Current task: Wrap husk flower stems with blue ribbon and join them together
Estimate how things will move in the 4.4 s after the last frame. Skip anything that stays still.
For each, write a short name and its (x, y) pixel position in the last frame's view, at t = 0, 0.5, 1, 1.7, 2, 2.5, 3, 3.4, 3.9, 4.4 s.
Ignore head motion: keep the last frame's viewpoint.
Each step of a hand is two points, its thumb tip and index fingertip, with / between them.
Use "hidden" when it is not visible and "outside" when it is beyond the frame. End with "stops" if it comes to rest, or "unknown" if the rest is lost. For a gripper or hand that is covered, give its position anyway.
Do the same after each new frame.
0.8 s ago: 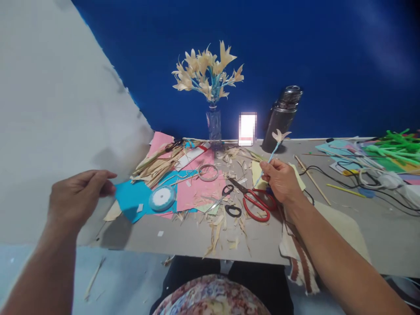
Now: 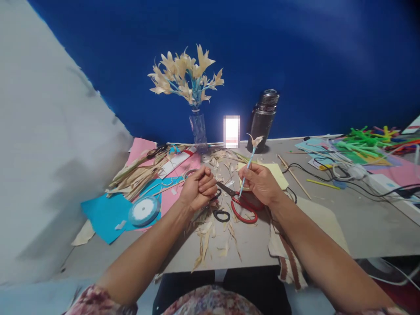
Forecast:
husk flower with blue-wrapped stem: (250, 161) (252, 156) (238, 153) (227, 154) (224, 155) (226, 154) (218, 149) (229, 158) (218, 145) (241, 138)
left hand: (210, 167)/(208, 175) (239, 194)/(235, 201) (232, 187)/(230, 194) (225, 181)/(225, 187) (223, 179)/(223, 187) (224, 181)/(223, 188) (221, 180)/(220, 183) (226, 187)/(226, 187) (224, 185)/(222, 181) (256, 247)/(244, 251)
right hand: (241, 170)/(243, 175) (242, 165)/(243, 173) (230, 177)/(233, 182) (230, 177)/(233, 185) (236, 169)/(239, 183) (238, 166)/(244, 180) (229, 177)/(228, 186) (216, 192)/(220, 193) (224, 183)/(226, 186) (220, 187)/(224, 191)

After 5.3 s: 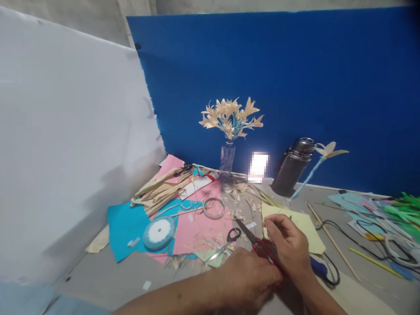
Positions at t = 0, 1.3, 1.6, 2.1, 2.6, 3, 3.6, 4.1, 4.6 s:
husk flower with blue-wrapped stem: (308, 178) (247, 187) (237, 203) (241, 203) (247, 204) (250, 205) (241, 200) (241, 197) (236, 198)
small husk flower: hidden (235, 191) (222, 197) (212, 203) (214, 205) (215, 208) (210, 198) (209, 197) (195, 191)
left hand: (270, 287)/(273, 288) (240, 211)/(238, 214) (240, 213)/(239, 218) (241, 218)/(241, 217) (244, 221)/(244, 219) (246, 226)/(246, 223) (241, 216)/(239, 218) (240, 216)/(240, 215) (234, 206)/(233, 205)
right hand: (265, 221)/(266, 225) (249, 233)/(247, 237) (244, 238)/(242, 241) (244, 240)/(241, 242) (246, 240)/(243, 243) (245, 241)/(242, 244) (246, 238)/(244, 233) (244, 238)/(241, 244) (242, 239)/(240, 245)

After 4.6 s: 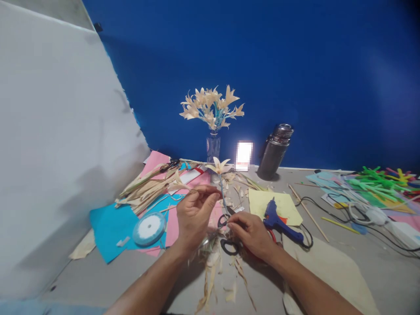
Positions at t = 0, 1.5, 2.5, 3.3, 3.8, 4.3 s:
husk flower with blue-wrapped stem: (222, 186) (231, 195) (216, 168) (214, 187) (202, 192) (208, 187)
small husk flower: (178, 184) (188, 172) hidden hidden hidden hidden
left hand: (217, 193)/(217, 193) (226, 198)/(218, 179) (204, 179)/(200, 174) (199, 215)/(201, 211) (204, 217)/(203, 212) (170, 223)/(166, 201)
right hand: (230, 223)/(228, 228) (235, 198)/(230, 195) (224, 211)/(224, 211) (224, 213)/(224, 217) (219, 209)/(219, 212) (234, 236)/(235, 239)

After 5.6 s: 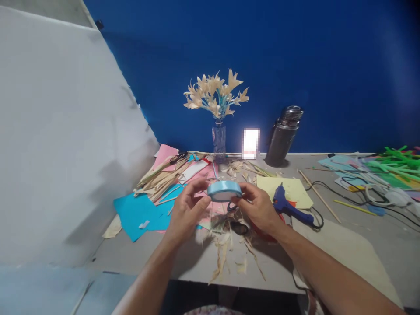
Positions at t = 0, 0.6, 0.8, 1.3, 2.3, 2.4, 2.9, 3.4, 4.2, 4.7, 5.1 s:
blue ribbon spool: (224, 191) (227, 192) (226, 194) (226, 194) (223, 199) (223, 199) (222, 204) (220, 198) (216, 209) (223, 198) (217, 202)
left hand: (211, 197)/(207, 180) (219, 196)/(217, 187) (217, 197)/(218, 187) (214, 196)/(217, 191) (207, 195)/(210, 197) (207, 195)/(209, 197) (198, 189)/(198, 194) (198, 190)/(195, 186) (189, 189)/(189, 189) (165, 197)/(158, 196) (168, 203)/(172, 200)
right hand: (232, 198)/(230, 192) (243, 195)/(234, 187) (242, 196)/(233, 189) (238, 196)/(232, 191) (236, 203)/(229, 198) (235, 203)/(228, 198) (234, 207)/(226, 201) (230, 205)/(227, 199) (223, 216)/(222, 205) (225, 206)/(228, 196) (225, 204)/(215, 191)

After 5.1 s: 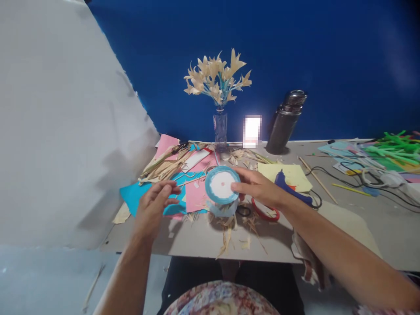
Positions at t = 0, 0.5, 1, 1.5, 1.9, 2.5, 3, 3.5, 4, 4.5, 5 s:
blue ribbon spool: (222, 185) (190, 188) (186, 203) stops
black-handled scissors: (239, 207) (239, 207) (239, 207) (239, 207) (234, 202) (240, 214) (222, 218) (225, 204) (195, 211) (194, 203) (193, 202)
left hand: (175, 187)/(177, 185) (189, 182)/(186, 173) (191, 197)/(190, 197) (213, 223)/(215, 224) (210, 225)/(211, 225) (215, 217)/(213, 213) (223, 215)/(222, 221) (180, 199)/(187, 208) (177, 199)/(181, 208) (179, 194)/(175, 201) (184, 193)/(180, 201)
right hand: (230, 186)/(219, 175) (227, 199)/(217, 191) (228, 203)/(224, 195) (252, 205)/(254, 211) (245, 205)/(245, 206) (250, 220)/(255, 223) (225, 241)/(231, 235) (231, 225)/(226, 224) (202, 206)/(203, 229) (199, 206)/(203, 221) (200, 204)/(201, 219)

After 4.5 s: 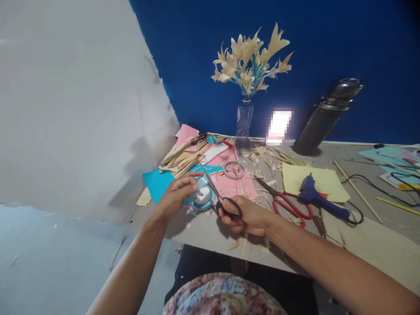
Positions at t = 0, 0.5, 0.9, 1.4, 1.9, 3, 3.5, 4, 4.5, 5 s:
black-handled scissors: (220, 200) (219, 202) (221, 196) (222, 190) (224, 190) (241, 180) (236, 190) (230, 188) (276, 216) (283, 226)
short strip of blue ribbon: hidden hidden hidden hidden (205, 193) (206, 192) (213, 195) (227, 190) (220, 184) (265, 174)
left hand: (200, 187)/(196, 193) (205, 186)/(200, 194) (209, 185)/(205, 191) (213, 187)/(209, 193) (211, 186)/(208, 192) (210, 188)/(209, 192) (213, 192)/(211, 198) (230, 186)/(229, 190) (226, 172)/(223, 178) (271, 173)/(263, 180)
right hand: (222, 203)/(223, 217) (223, 201)/(220, 215) (228, 191)/(219, 210) (230, 183)/(218, 205) (230, 183)/(223, 205) (243, 181)/(240, 192) (229, 202)/(232, 205) (235, 204)/(229, 201) (286, 219)/(288, 222) (279, 174)/(273, 181)

